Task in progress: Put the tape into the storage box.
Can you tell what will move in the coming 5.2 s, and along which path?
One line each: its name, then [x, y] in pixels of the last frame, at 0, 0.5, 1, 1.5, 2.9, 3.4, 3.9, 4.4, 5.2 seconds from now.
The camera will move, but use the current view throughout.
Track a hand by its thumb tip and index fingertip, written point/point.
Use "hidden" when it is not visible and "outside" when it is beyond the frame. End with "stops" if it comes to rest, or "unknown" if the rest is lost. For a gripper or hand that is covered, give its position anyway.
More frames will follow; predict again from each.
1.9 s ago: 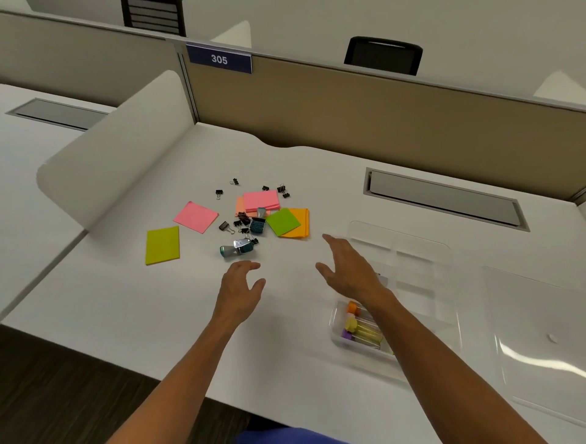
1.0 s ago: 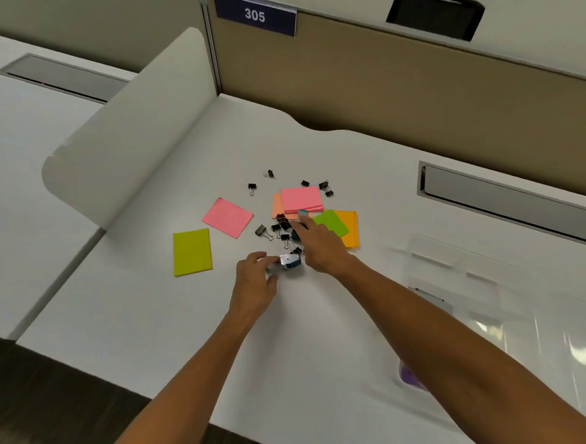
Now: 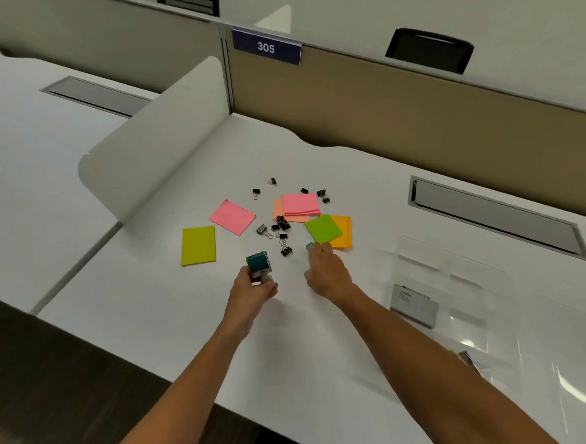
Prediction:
teal and grey stamp: [259, 265] [317, 268] [413, 281] [478, 310] [485, 339] [478, 334] hidden hidden hidden
teal and grey stamp: [310, 248] [356, 284] [472, 317] [511, 338] [540, 347] [510, 329] [471, 327] [463, 324] [459, 323]
left hand: [272, 280]/[264, 267] [326, 283]/[308, 261] [417, 296]/[389, 252] [488, 327]/[477, 300] [469, 328]/[456, 322] [475, 316]/[460, 306] [445, 314]/[439, 308] [433, 313]/[428, 306] [427, 317]/[421, 309]
right hand: [311, 269]/[314, 251] [356, 285]/[363, 273] [467, 310]/[459, 302] [496, 347]/[501, 325] [524, 353]/[538, 332] [506, 341]/[517, 317] [481, 334]/[478, 316] [474, 338]/[472, 322] [473, 337]/[471, 308]

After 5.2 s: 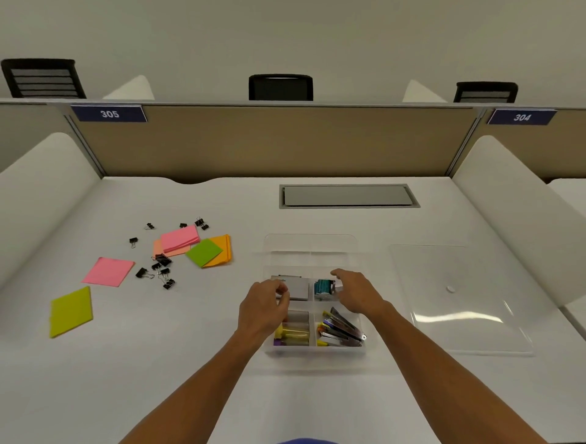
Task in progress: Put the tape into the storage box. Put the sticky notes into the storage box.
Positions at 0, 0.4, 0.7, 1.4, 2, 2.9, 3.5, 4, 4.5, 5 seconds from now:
yellow-green sticky note pad: [70, 311] [70, 311] [70, 311] [70, 311] [70, 311] [70, 311] [70, 311] [75, 306] [85, 305] [97, 315]
green sticky note pad: [204, 253] [204, 253] [204, 253] [204, 253] [204, 253] [204, 253] [204, 253] [204, 253] [198, 256] [196, 293]
orange sticky note pad: [222, 249] [222, 249] [222, 249] [222, 249] [222, 249] [222, 249] [222, 249] [222, 249] [213, 242] [195, 269]
left hand: [288, 291]/[286, 286] [282, 293]/[280, 288] [281, 293]/[280, 289] [276, 290]/[273, 285] [272, 291]/[269, 286] [216, 307]/[213, 296] [161, 313]/[153, 298] [97, 303]/[60, 301] [100, 311]/[86, 311] [118, 319]/[63, 304]
right hand: [338, 293]/[332, 272] [341, 294]/[335, 281] [338, 299]/[335, 289] [339, 297]/[333, 289] [334, 290]/[334, 286] [262, 275]/[256, 266] [200, 303]/[203, 283] [201, 271]/[208, 251] [194, 268]/[206, 250] [195, 309]/[208, 282]

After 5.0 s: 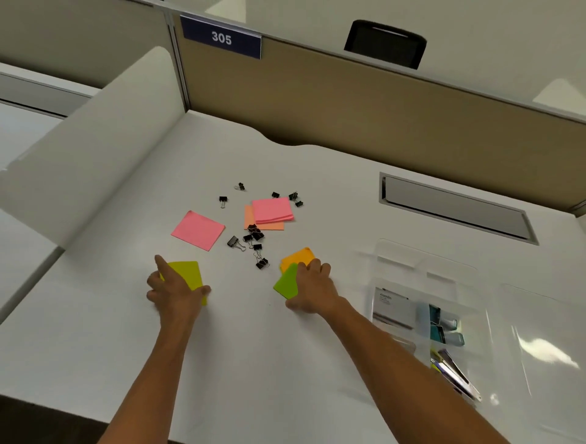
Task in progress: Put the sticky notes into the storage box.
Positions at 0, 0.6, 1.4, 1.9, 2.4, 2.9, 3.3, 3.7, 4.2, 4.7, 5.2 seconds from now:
yellow-green sticky note pad: [186, 277] [240, 306] [397, 264] [415, 268] [411, 279] [404, 284] stops
green sticky note pad: [288, 282] [296, 312] [426, 301] [440, 316] [425, 324] [401, 337] [413, 328] [418, 279] [379, 273] [376, 280] [376, 280]
orange sticky note pad: [299, 259] [327, 300] [327, 300] [327, 300] [327, 300] [327, 300] [327, 300] [327, 300] [327, 300] [327, 300] [306, 307]
left hand: [208, 289]/[158, 259] [243, 309]/[196, 285] [373, 249]/[385, 244] [398, 248]/[411, 251] [390, 262]/[403, 262] [381, 264]/[394, 266] [373, 269]/[382, 255] [364, 259]/[373, 244] [305, 285]/[310, 272] [297, 294]/[295, 278] [246, 278]/[238, 260]
right hand: [289, 302]/[303, 273] [296, 329]/[311, 301] [434, 309]/[437, 299] [454, 325]/[457, 307] [431, 330]/[435, 318] [414, 343]/[411, 326] [423, 332]/[424, 316] [440, 286]/[432, 267] [403, 278]/[392, 269] [371, 264]/[369, 248] [300, 302]/[313, 275]

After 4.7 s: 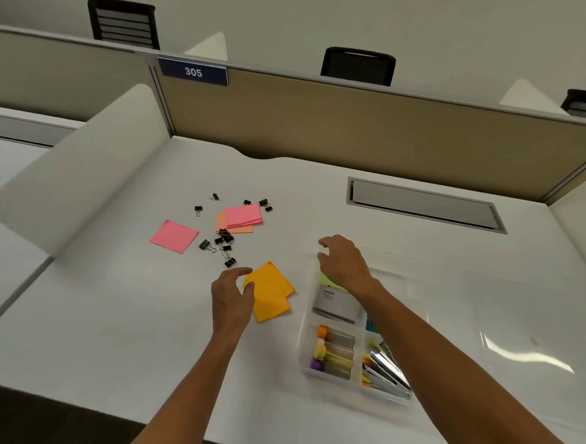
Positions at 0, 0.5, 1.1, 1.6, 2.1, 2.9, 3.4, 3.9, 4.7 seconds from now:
pink sticky note pad: [174, 236] [174, 236] [176, 232] [177, 243] [179, 252] [330, 251] [350, 263] [364, 275] [361, 272]
orange sticky note pad: [267, 298] [253, 291] [248, 284] [248, 280] [258, 274] [415, 283] [448, 299] [438, 295] [406, 286]
orange sticky note pad: [282, 283] hidden hidden hidden [284, 270] [429, 293] [455, 312] [438, 307] [418, 296]
green sticky note pad: hidden hidden [244, 285] [244, 284] [247, 280] [379, 266] [404, 279] [394, 275] [339, 248]
left hand: [252, 283]/[251, 269] [209, 273]/[201, 257] [184, 239]/[153, 232] [182, 253]/[152, 246] [168, 260]/[169, 268] [317, 250]/[317, 248] [339, 264]/[331, 262] [370, 264]/[359, 250] [326, 257]/[329, 260]
right hand: [322, 253]/[322, 240] [259, 292]/[273, 268] [256, 306]/[274, 264] [259, 300]/[276, 257] [269, 281]/[274, 275] [402, 288]/[408, 284] [427, 302]/[438, 303] [415, 298]/[423, 295] [395, 293]/[402, 288]

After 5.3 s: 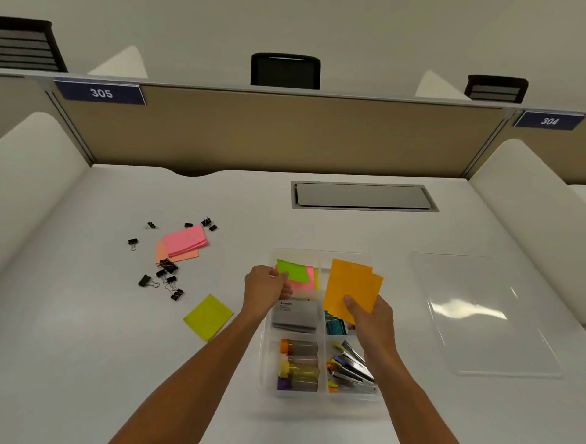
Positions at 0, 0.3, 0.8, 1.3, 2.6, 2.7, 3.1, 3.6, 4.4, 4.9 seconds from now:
orange sticky note pad: [346, 287] [342, 288] [304, 290] [231, 307] [178, 318] [175, 319] [164, 322] [157, 321] [173, 331] [219, 319]
orange sticky note pad: [370, 291] [367, 292] [337, 293] [304, 262] [285, 271] [283, 271] [279, 279] stops
green sticky note pad: [293, 271] [286, 282] [286, 282] [286, 282] [286, 282] [286, 282] hidden hidden hidden hidden
yellow-green sticky note pad: [208, 317] [208, 317] [208, 317] [208, 317] [208, 317] [208, 317] [208, 317] [202, 314] [215, 320] [286, 262]
left hand: [286, 274]/[283, 279] [285, 271]/[284, 270] [289, 282]/[302, 294] [213, 301]/[220, 300] [159, 313]/[166, 306] [157, 313]/[164, 306] [148, 317]/[156, 309] [142, 319]/[148, 316] [159, 333]/[159, 328] [204, 326]/[206, 319]
right hand: [347, 294]/[354, 287] [344, 295]/[355, 285] [328, 293]/[336, 285] [309, 259]/[312, 255] [306, 267]/[296, 253] [304, 267]/[295, 253] [289, 268]/[278, 256] [195, 325]/[218, 287] [230, 315]/[222, 298] [305, 265]/[292, 241]

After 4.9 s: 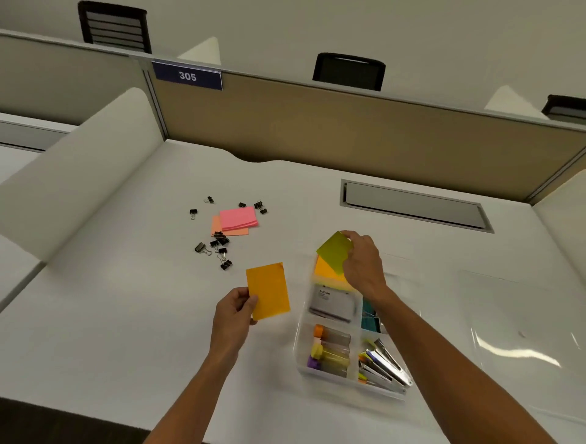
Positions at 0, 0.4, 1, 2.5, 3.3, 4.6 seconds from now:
orange sticky note pad: [268, 290] [276, 304] [282, 307] [334, 257] stops
yellow-green sticky note pad: [334, 252] [344, 264] [336, 269] hidden hidden hidden
pink sticky note stack: [238, 218] [238, 218] [238, 218] [238, 218] [238, 218] [249, 225]
left hand: [253, 294]/[255, 289] [258, 308]/[258, 301] [263, 309]/[263, 303] [284, 272]/[287, 263] [233, 229]/[231, 221] [245, 239]/[236, 221]
right hand: [352, 258]/[342, 234] [360, 260]/[345, 244] [356, 268]/[347, 245] [347, 268]/[352, 260] [302, 241]/[313, 228] [284, 242]/[289, 231]

